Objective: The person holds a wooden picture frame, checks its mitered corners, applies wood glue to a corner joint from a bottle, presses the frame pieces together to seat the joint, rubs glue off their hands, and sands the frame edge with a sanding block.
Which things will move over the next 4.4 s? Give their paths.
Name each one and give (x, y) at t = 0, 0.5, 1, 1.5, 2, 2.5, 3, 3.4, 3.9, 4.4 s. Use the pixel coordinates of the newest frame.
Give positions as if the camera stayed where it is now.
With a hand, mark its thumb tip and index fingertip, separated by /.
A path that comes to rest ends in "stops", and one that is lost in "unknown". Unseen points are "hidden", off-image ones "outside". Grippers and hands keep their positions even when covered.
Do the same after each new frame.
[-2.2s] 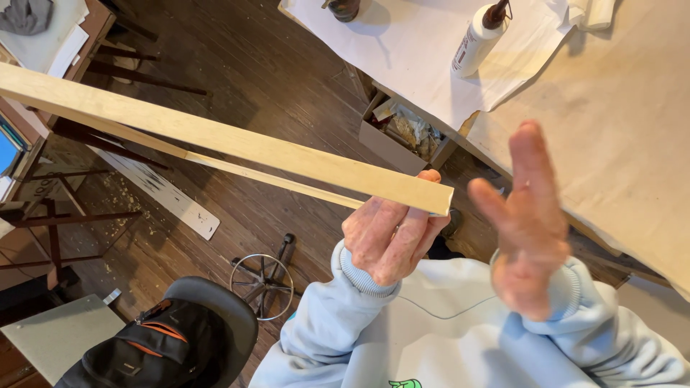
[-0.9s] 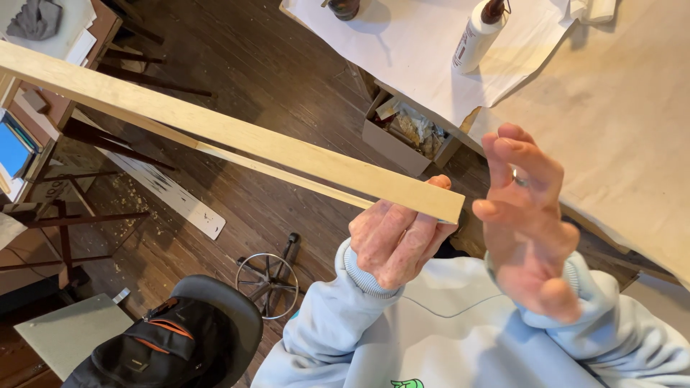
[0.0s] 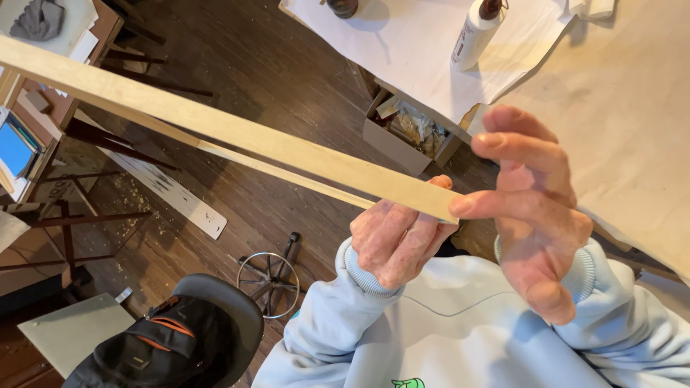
large wooden picture frame: (224, 129) (223, 129) (222, 123) (229, 114) (232, 112) (235, 146) (229, 130) (316, 140) (226, 128) (303, 143)
left hand: (450, 203)/(439, 198) (449, 206)/(438, 202) (450, 205)/(437, 196) (455, 205)/(443, 198) (454, 204)/(443, 196) (450, 202)/(450, 196) (435, 192)/(431, 186) (348, 147)/(327, 127) (245, 130)/(243, 98) (288, 117)/(274, 89)
right hand: (553, 286)/(455, 213) (578, 276)/(480, 212) (530, 294)/(458, 207) (573, 258)/(459, 205) (583, 287)/(472, 248) (453, 214)/(506, 92) (473, 151)/(509, 67) (504, 161)/(517, 112) (534, 159)/(540, 117) (542, 161)/(545, 120)

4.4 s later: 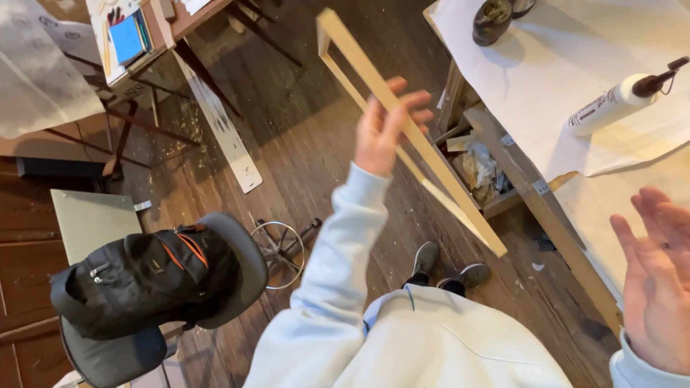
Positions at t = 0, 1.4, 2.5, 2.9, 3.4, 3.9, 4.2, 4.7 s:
large wooden picture frame: (404, 135) (458, 109) (476, 125) (477, 103) (365, 90) (367, 204) (392, 221) (382, 219)
left hand: (405, 106)/(402, 78) (589, 225)/(599, 185) (574, 222)/(581, 176) (557, 208)/(566, 172) (364, 136)/(358, 138) (460, 208)/(427, 201) (509, 257)/(462, 237) (513, 273)/(480, 244)
right hand: (643, 238)/(665, 200) outside/(648, 217) outside/(666, 213) outside/(655, 222) outside/(617, 218) (636, 316)/(545, 235) (647, 333)/(553, 249) (664, 347)/(571, 268)

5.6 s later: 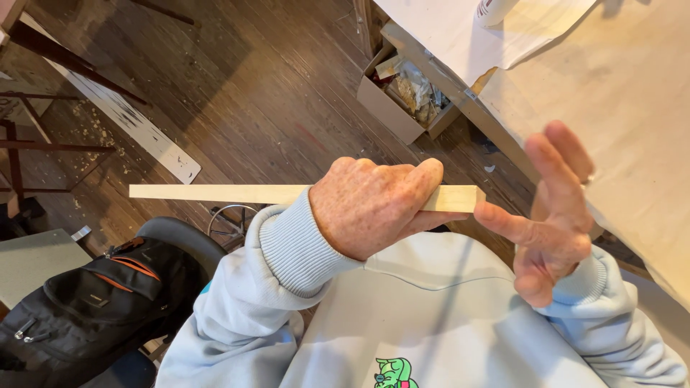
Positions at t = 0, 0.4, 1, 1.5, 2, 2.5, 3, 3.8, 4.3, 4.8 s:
large wooden picture frame: (302, 195) (306, 193) (304, 190) (306, 191) (343, 189) outside (646, 124) (578, 125) (678, 130) (678, 130)
left hand: (461, 211)/(406, 194) (466, 214)/(408, 195) (465, 212)/(410, 193) (464, 216)/(414, 194) (368, 203)/(337, 189) outside outside (469, 94)/(455, 95) (528, 102)/(520, 88) outside
right hand: (535, 286)/(471, 214) (576, 278)/(506, 205) (593, 304)/(574, 248) (577, 291)/(529, 208) (534, 188)/(513, 170) (518, 269)/(514, 261) (499, 263)/(493, 257) (481, 208)/(492, 212) (523, 237)/(543, 218) (606, 278)/(634, 186)

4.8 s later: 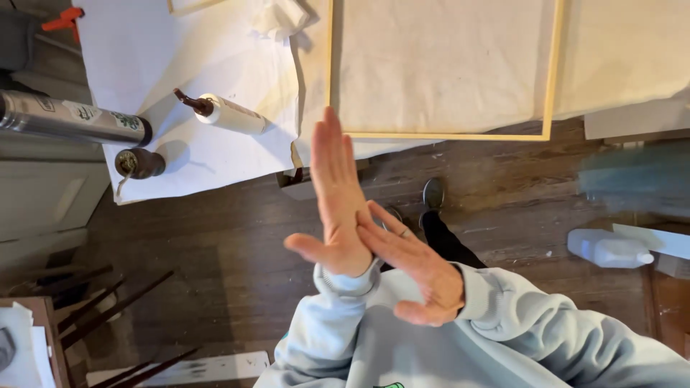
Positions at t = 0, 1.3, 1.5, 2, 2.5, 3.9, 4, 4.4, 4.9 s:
left hand: (295, 248)/(323, 129) (246, 291)/(250, 171) (269, 270)/(290, 153) (283, 264)/(301, 151) (260, 256)/(275, 169) (358, 233)/(389, 183) (373, 224)/(398, 193) (358, 159)/(395, 195) (404, 218)/(406, 200)
right hand: (396, 306)/(363, 231) (361, 368)/(322, 258) (358, 337)/(332, 232) (367, 327)/(347, 222) (338, 336)/(318, 237) (481, 199)/(394, 195) (472, 201)/(390, 205) (480, 209)/(388, 203) (500, 214)/(405, 178)

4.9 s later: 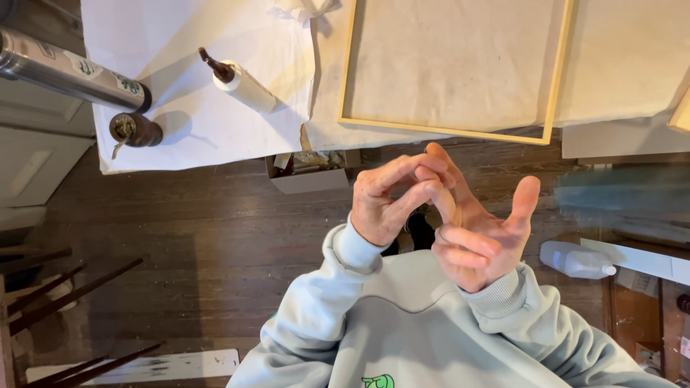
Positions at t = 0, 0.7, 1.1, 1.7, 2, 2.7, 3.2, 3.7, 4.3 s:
large wooden picture frame: (455, 39) (455, 39) (455, 39) (455, 39) (455, 39) (435, 30) (443, 21) (444, 24) (433, 53)
tan sanding block: (682, 110) (682, 110) (682, 110) (682, 110) (682, 110) (682, 110) outside (617, 50) (594, 64)
left hand: (434, 187)/(438, 168) (408, 168)/(420, 172) (359, 157)/(382, 167) (403, 155)/(397, 106) (401, 154)/(407, 106) (469, 151)/(484, 135) (499, 128)/(511, 116) (520, 99)/(524, 92) (510, 100)/(509, 95)
right hand: (532, 181)/(432, 148) (533, 191)/(426, 155) (440, 181)/(432, 189) (408, 196)/(393, 145) (416, 150)/(419, 77) (668, 90)/outside outside (584, 97)/(576, 76) (566, 115)/(556, 92)

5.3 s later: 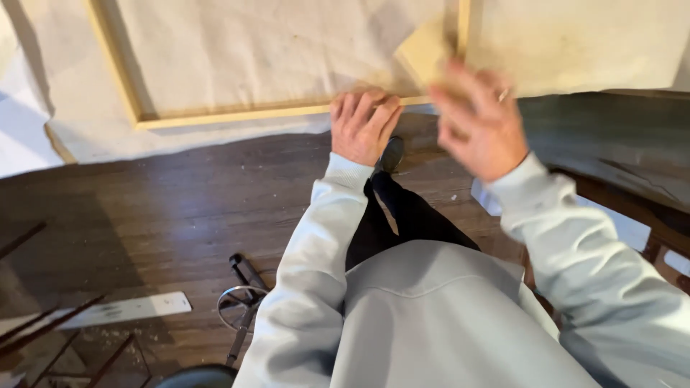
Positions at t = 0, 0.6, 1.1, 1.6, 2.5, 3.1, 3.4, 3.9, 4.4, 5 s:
large wooden picture frame: (282, 32) (278, 33) (277, 38) (280, 34) (277, 36) (289, 34) (284, 34) (282, 27) (271, 21) (272, 26)
tan sanding block: (442, 78) (441, 101) (438, 78) (451, 64) (454, 90) (485, 71) (464, 60) (474, 63) (470, 73) (471, 56)
right hand: (454, 118)/(435, 92) (455, 129)/(437, 107) (454, 121)/(435, 96) (457, 112)/(437, 89) (469, 120)/(448, 98) (477, 110)/(462, 85) (463, 112)/(444, 87) (464, 103)/(450, 76) (466, 104)/(452, 83) (466, 103)/(447, 78)

